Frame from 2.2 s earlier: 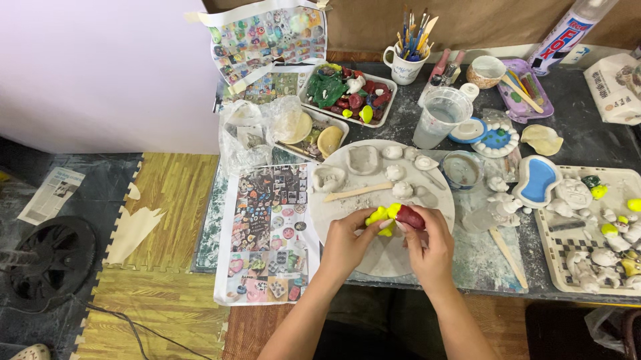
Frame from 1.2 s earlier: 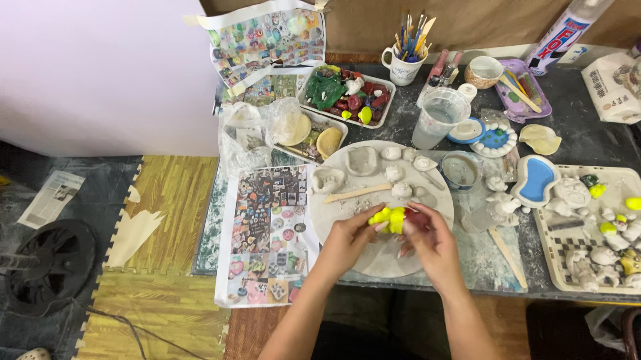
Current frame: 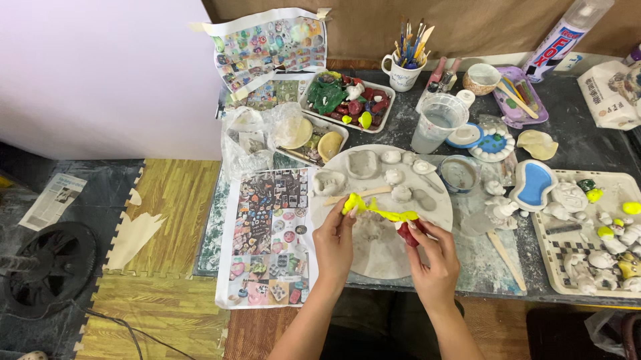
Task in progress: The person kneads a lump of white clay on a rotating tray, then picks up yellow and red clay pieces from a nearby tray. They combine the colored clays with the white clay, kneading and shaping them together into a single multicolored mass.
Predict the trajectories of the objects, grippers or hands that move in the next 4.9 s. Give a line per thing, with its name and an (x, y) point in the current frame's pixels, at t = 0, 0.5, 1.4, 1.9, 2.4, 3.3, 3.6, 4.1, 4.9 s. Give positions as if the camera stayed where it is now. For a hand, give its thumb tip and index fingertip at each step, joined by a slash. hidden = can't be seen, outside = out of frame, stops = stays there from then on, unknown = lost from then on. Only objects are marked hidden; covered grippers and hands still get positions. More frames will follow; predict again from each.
red and white clay piece: (408, 232) (404, 236) (401, 237) (402, 242) (404, 260) (421, 227) (426, 227) (420, 232) (421, 232)
large yellow clay piece: (355, 204) (336, 193) (361, 217) (379, 234) (384, 232) (394, 235) (390, 230) (375, 226) (375, 226)
left hand: (351, 216)/(347, 198) (332, 204)/(328, 186) (386, 223)/(389, 216) (380, 216)/(380, 211) (388, 212)/(385, 208) (390, 230)/(391, 226) (389, 224)/(395, 208) (423, 256)/(416, 215) (408, 241)/(394, 238)
right hand: (410, 244)/(412, 227) (406, 250)/(404, 237) (400, 253)/(409, 224) (402, 263)/(417, 225) (410, 277)/(415, 240) (443, 225)/(418, 226) (446, 228)/(423, 228) (421, 235)/(407, 238) (426, 251)/(423, 213)

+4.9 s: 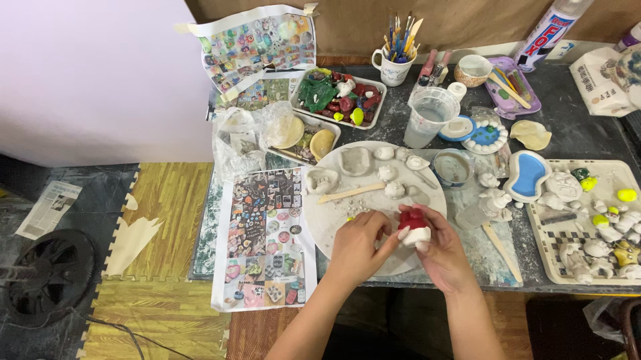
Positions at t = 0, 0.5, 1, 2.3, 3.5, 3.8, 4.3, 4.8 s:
red and white clay piece: (414, 226) (404, 225) (425, 217) (410, 214) stops
left hand: (400, 236)/(386, 233) (391, 225)/(387, 227) (382, 218)/(377, 219) (361, 202)/(363, 194) (351, 211)/(352, 202) (363, 225)/(358, 206) (355, 208)/(352, 194) (353, 208)/(354, 197)
right hand: (419, 245)/(415, 207) (408, 244)/(407, 208) (435, 229)/(429, 202) (413, 228)/(417, 199) (375, 246)/(383, 221) (374, 244)/(376, 234) (383, 242)/(384, 235) (377, 235)/(387, 203)

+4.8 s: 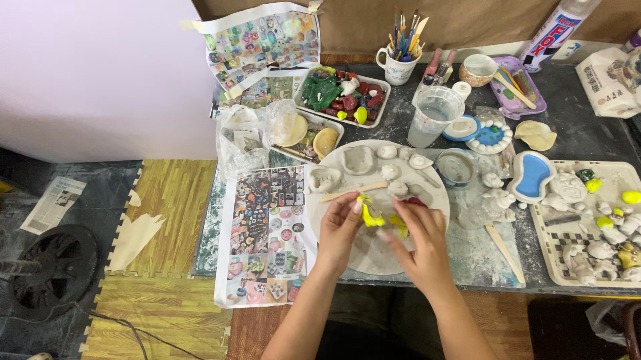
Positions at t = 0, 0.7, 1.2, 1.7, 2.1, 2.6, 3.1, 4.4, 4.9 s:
white clay lump with yellow patches: (398, 224) (386, 219) (387, 218) (385, 222) (378, 215) (385, 216) (388, 218) (384, 218) (393, 216)
left hand: (358, 207)/(359, 196) (381, 218)/(377, 221) (379, 221)/(375, 220) (375, 221)/(372, 224) (367, 209)/(364, 219) (376, 219)/(371, 220) (379, 221)/(372, 224) (347, 202)/(360, 202) (350, 203)/(361, 205)
right hand: (382, 234)/(392, 203) (389, 232)/(396, 216) (388, 237)/(392, 215) (403, 229)/(396, 218) (391, 224)/(391, 213) (386, 221)/(385, 205) (391, 223)/(385, 212) (397, 214)/(382, 217) (403, 211)/(388, 205)

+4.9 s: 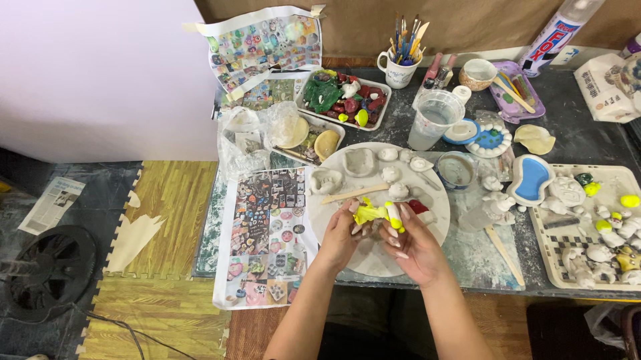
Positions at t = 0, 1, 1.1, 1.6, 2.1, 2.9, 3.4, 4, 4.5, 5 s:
large yellow clay piece: (368, 212) (349, 209) (354, 209) (383, 219) (377, 200) (377, 217) (370, 212) (359, 208) (360, 213) (366, 218)
white clay lump with yellow patches: (395, 217) (393, 214) (396, 213) (403, 210) (390, 215) (393, 214) (393, 212) (405, 213) (412, 218) (389, 231)
left hand: (352, 204)/(363, 206) (332, 204)/(343, 198) (339, 203)/(347, 204) (374, 216)/(376, 209) (377, 206)/(377, 212) (367, 206)/(376, 211) (353, 205)/(365, 197) (342, 200)/(355, 199) (353, 209)/(348, 211) (360, 210)/(366, 196)
right hand: (405, 213)/(390, 207) (410, 209)/(395, 201) (411, 211)/(398, 200) (402, 220)/(410, 202) (389, 225)/(397, 206) (397, 220)/(395, 204) (399, 220)/(398, 204) (413, 222)/(412, 203) (415, 226)/(424, 208) (376, 241)/(386, 216)

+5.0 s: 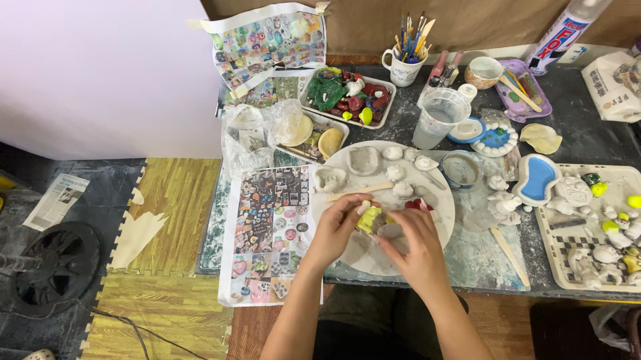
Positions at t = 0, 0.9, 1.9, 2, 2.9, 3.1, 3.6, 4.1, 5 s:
large yellow clay piece: (369, 218) (395, 223) (392, 231) (395, 230) (439, 205) (441, 206) (431, 205) (431, 203) (400, 208)
small yellow clay scrap: hidden hidden (371, 203) (371, 203) (371, 203) (371, 203) (371, 203) (376, 201) (390, 188)
left hand: (363, 209)/(369, 196) (380, 216)/(380, 228) (384, 222)/(381, 243) (384, 221)/(373, 244) (381, 217)/(382, 207) (382, 224)/(380, 198) (361, 215)/(372, 198) (371, 208)/(373, 200) (386, 199)/(388, 195)
right hand: (378, 240)/(389, 216) (394, 231)/(395, 219) (403, 228)/(393, 224) (404, 227)/(394, 226) (446, 209)/(445, 200) (446, 210)/(445, 202) (436, 217)/(437, 204) (435, 217)/(437, 206) (406, 217)/(405, 203)

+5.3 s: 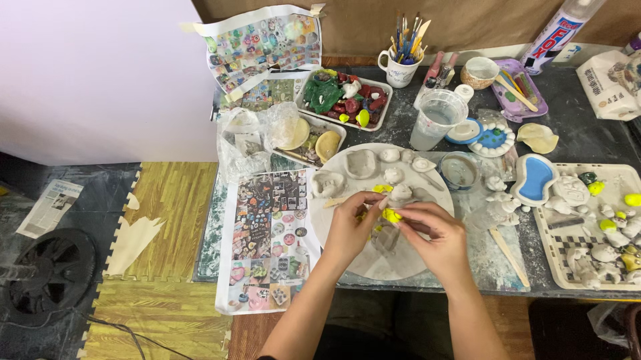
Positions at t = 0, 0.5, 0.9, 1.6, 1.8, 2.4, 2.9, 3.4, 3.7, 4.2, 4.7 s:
large yellow clay piece: (391, 215) (389, 218) (390, 215) (384, 216) (390, 221) (396, 230) (406, 230) (401, 215) (412, 224) (408, 218) (346, 188)
left hand: (383, 205)/(385, 197) (392, 219)/(391, 222) (390, 218)/(392, 224) (390, 219)/(384, 228) (387, 216)/(385, 231) (397, 222)/(385, 235) (403, 217)/(405, 233) (412, 213)/(405, 228) (420, 212)/(420, 224) (407, 205)/(412, 219) (353, 189)/(349, 199)
right hand: (400, 225)/(400, 210) (407, 220)/(402, 215) (406, 222)/(401, 215) (400, 231)/(400, 216) (397, 234)/(398, 219) (403, 239)/(402, 227) (417, 233)/(406, 226) (418, 226)/(416, 213) (426, 222)/(421, 214) (429, 223)/(423, 212) (423, 230)/(427, 217)

